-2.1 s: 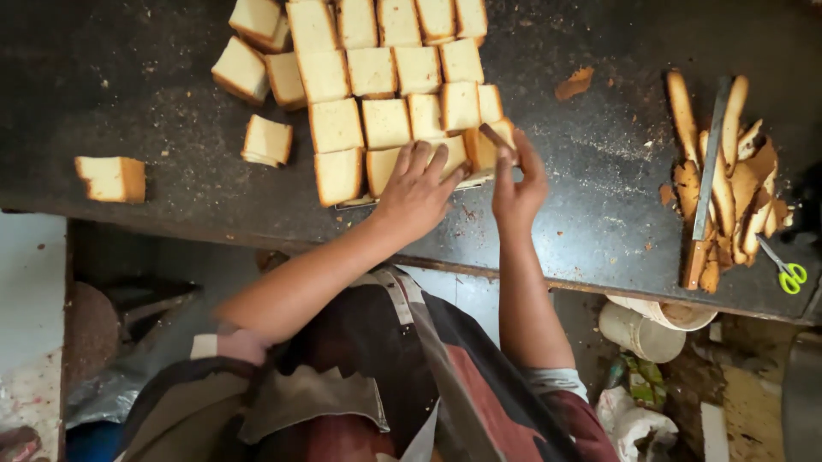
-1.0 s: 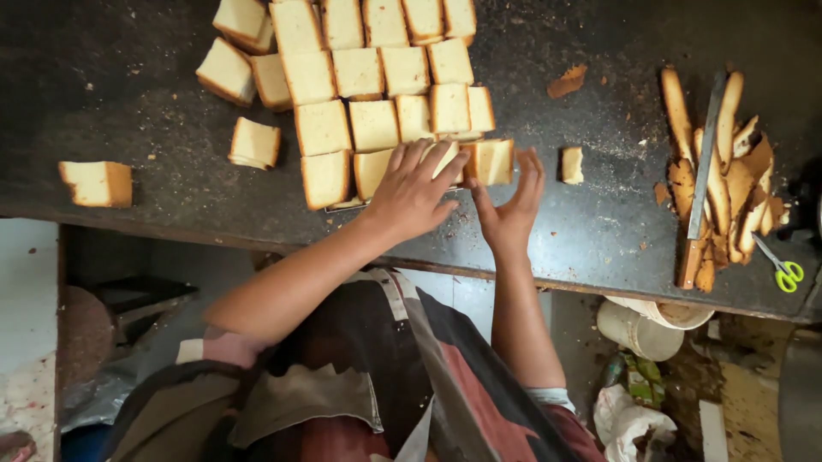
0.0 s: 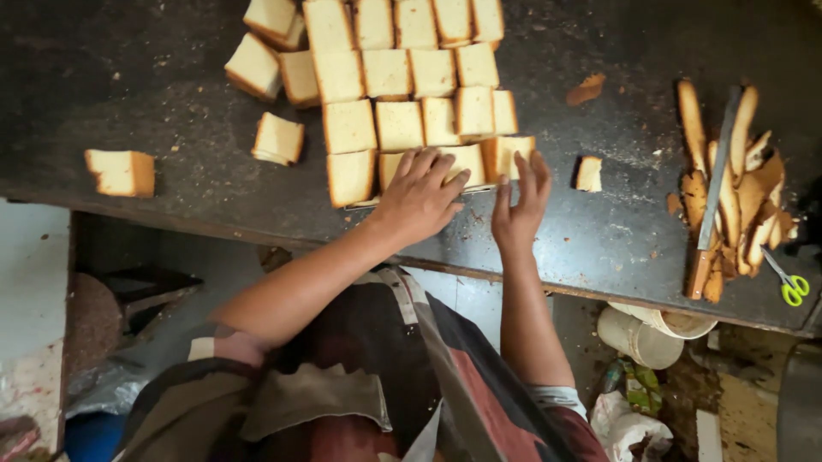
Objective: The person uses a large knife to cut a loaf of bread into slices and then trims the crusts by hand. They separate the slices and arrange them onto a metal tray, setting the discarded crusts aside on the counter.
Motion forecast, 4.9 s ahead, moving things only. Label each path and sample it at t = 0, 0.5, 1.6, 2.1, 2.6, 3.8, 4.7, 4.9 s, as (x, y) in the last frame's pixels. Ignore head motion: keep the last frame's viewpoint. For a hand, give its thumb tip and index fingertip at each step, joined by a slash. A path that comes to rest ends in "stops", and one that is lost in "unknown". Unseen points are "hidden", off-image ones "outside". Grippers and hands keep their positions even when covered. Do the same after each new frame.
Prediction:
small stack of bread slices: (510, 158) (521, 172) (508, 165) stops
thick stack of bread slices: (253, 68) (253, 68) (403, 113) (422, 102) (440, 99) outside outside outside
left hand: (459, 208)/(466, 172) (370, 150)/(345, 111) (406, 123)/(392, 75) (386, 141)/(379, 89) (383, 137)/(378, 93) (315, 55)/(302, 23) (357, 10)/outside (351, 15)/outside
right hand: (504, 176)/(516, 154) (534, 166)/(564, 154) (373, 162)/(419, 92) (421, 126)/(454, 75) (422, 128)/(460, 80) (354, 8)/outside outside outside

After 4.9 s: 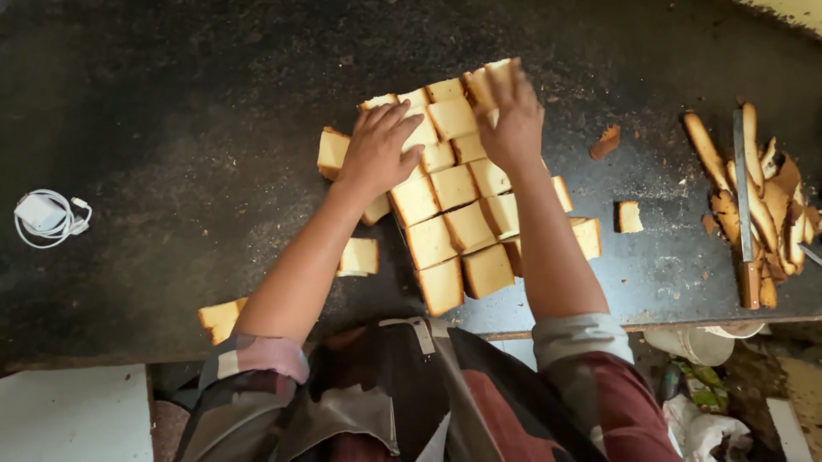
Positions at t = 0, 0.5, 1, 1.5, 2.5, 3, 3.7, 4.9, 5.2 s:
thick stack of bread slices: (485, 87) (489, 121) stops
tall stack of bread slices: (334, 153) (338, 151) (368, 168) (327, 178) (423, 146) (481, 142) (514, 166) (518, 152) (509, 148)
left hand: (419, 148)/(419, 114) (353, 142)/(313, 111) (378, 166)/(372, 161) (336, 175)/(327, 164) (403, 179)/(379, 136) (438, 193)/(428, 150) (416, 199)/(446, 184) (468, 194)/(466, 163) (472, 196)/(466, 171)
right hand: (479, 115)/(487, 87) (417, 185)/(433, 140) (494, 275)/(517, 247) (513, 306)/(542, 278) (418, 163)/(448, 117) (473, 163)/(505, 116) (493, 184)/(539, 154) (498, 188)/(538, 125) (494, 177)/(527, 124)

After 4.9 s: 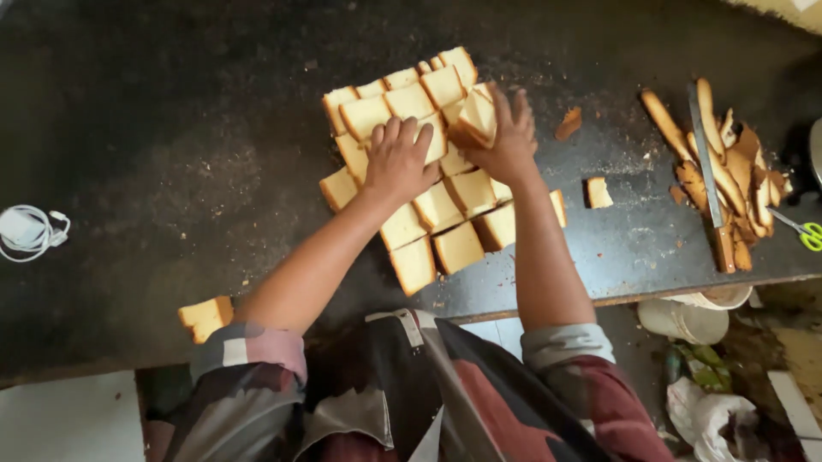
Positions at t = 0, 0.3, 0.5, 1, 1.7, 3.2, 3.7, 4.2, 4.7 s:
tall stack of bread slices: (475, 115) (467, 114) (485, 111) (408, 187) (442, 183) (449, 228) stops
thin stack of bread slices: (338, 248) (338, 248) (338, 248) (338, 248) (338, 248) (349, 276) (387, 306) (453, 269) (434, 275)
left hand: (433, 163)/(427, 131) (438, 165)/(429, 140) (441, 173)/(429, 138) (391, 224)/(378, 188) (418, 232)/(405, 201) (337, 298)/(309, 273) (331, 304)/(321, 287) (373, 330)/(366, 306) (421, 278)/(412, 251)
right hand: (463, 156)/(494, 89) (459, 146)/(484, 90) (469, 128)/(497, 90) (399, 208)/(429, 161) (441, 183)/(454, 165) (347, 294)/(356, 258) (377, 324)/(383, 279) (434, 259)/(452, 227) (436, 251)/(451, 235)

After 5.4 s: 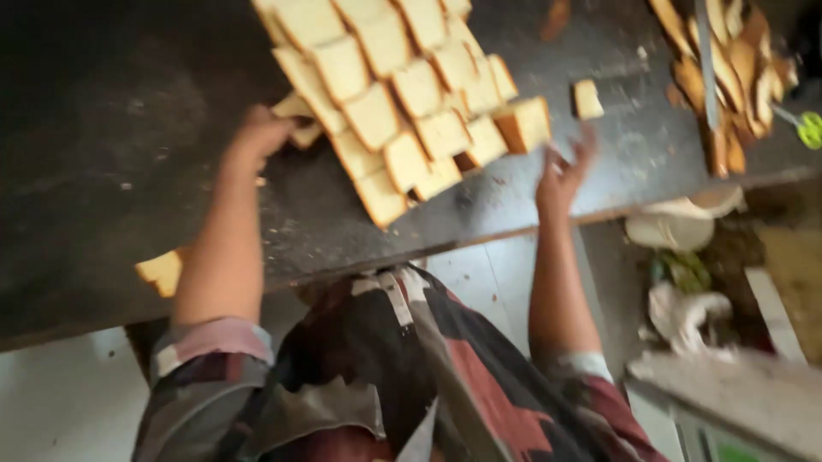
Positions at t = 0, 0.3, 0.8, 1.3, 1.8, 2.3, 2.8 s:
small stack of bread slices: (524, 124) (506, 117) (494, 122) (501, 111) (456, 106) (428, 101) (428, 101)
stack of brown-crusted bread slices: (298, 119) (291, 150) (222, 173) (283, 164) (281, 166) (348, 176) (351, 149)
left hand: (299, 124)/(293, 122) (293, 150)/(275, 153) (229, 174)/(192, 146) (282, 168)/(263, 130) (278, 170)/(266, 132) (362, 169)/(302, 119) (364, 168)/(349, 129)
right hand: (551, 145)/(583, 124) (501, 123)/(504, 111) (472, 132)/(484, 110) (495, 109)/(509, 82) (449, 135)/(458, 98) (400, 183)/(418, 108) (367, 174)/(403, 90)

